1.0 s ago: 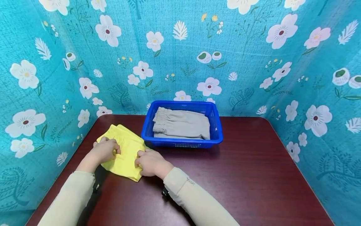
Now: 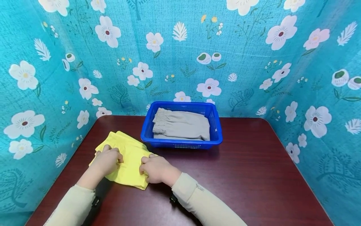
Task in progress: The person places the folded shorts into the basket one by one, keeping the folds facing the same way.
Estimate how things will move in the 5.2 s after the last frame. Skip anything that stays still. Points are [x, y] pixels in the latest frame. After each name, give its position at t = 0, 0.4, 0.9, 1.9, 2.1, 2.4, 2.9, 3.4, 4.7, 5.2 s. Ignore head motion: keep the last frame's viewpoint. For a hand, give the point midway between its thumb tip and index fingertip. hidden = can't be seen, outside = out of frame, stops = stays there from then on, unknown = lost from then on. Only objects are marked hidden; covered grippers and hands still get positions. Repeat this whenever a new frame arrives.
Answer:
folded yellow shorts: [125, 158] [128, 161] [133, 164] [144, 168] [147, 169] [153, 169] [160, 169] [167, 170] [181, 169] [183, 169]
left hand: [121, 165] [124, 169] [128, 173] [141, 178] [144, 178] [151, 178] [157, 178] [165, 178] [181, 177] [182, 177]
right hand: [147, 179] [152, 178] [154, 181] [169, 180] [173, 179] [180, 178] [186, 177] [190, 175] [201, 172] [202, 173]

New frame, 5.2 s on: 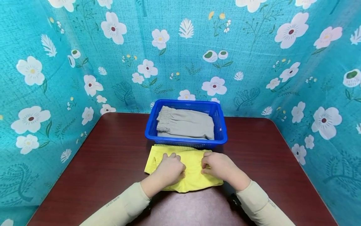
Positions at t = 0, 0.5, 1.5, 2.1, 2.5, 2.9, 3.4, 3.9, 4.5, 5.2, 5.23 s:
left hand: [186, 177] [186, 175] [171, 162] [160, 158] [161, 154] [163, 158] stops
right hand: [206, 172] [207, 172] [209, 165] [215, 163] [218, 159] [216, 159] [215, 158] stops

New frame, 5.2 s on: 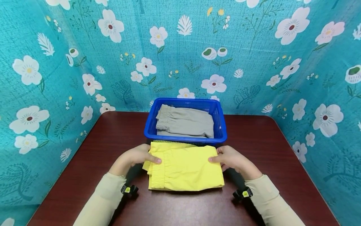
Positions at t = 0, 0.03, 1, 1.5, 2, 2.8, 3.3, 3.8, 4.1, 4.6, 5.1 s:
folded yellow shorts: [184, 166] [184, 166] [184, 165] [182, 162] [183, 156] [184, 142] [187, 132] [187, 124] [187, 120] [187, 116] [186, 115]
left hand: [163, 157] [163, 157] [161, 155] [159, 152] [160, 145] [160, 129] [161, 121] [163, 114] [163, 109] [163, 105] [165, 105]
right hand: [213, 159] [213, 159] [214, 157] [214, 154] [216, 149] [217, 134] [218, 125] [219, 117] [219, 113] [218, 110] [217, 109]

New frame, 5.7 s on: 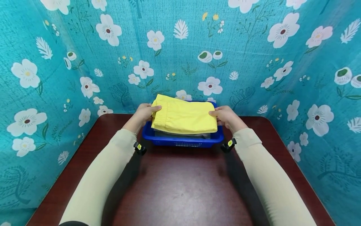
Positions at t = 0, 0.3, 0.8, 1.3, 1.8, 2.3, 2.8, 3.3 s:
left hand: [161, 107] [161, 110] [159, 110] [161, 112] [162, 113] [164, 115] [164, 114] [162, 111]
right hand: [213, 112] [212, 114] [212, 115] [212, 115] [212, 118] [213, 119] [209, 120] [207, 119]

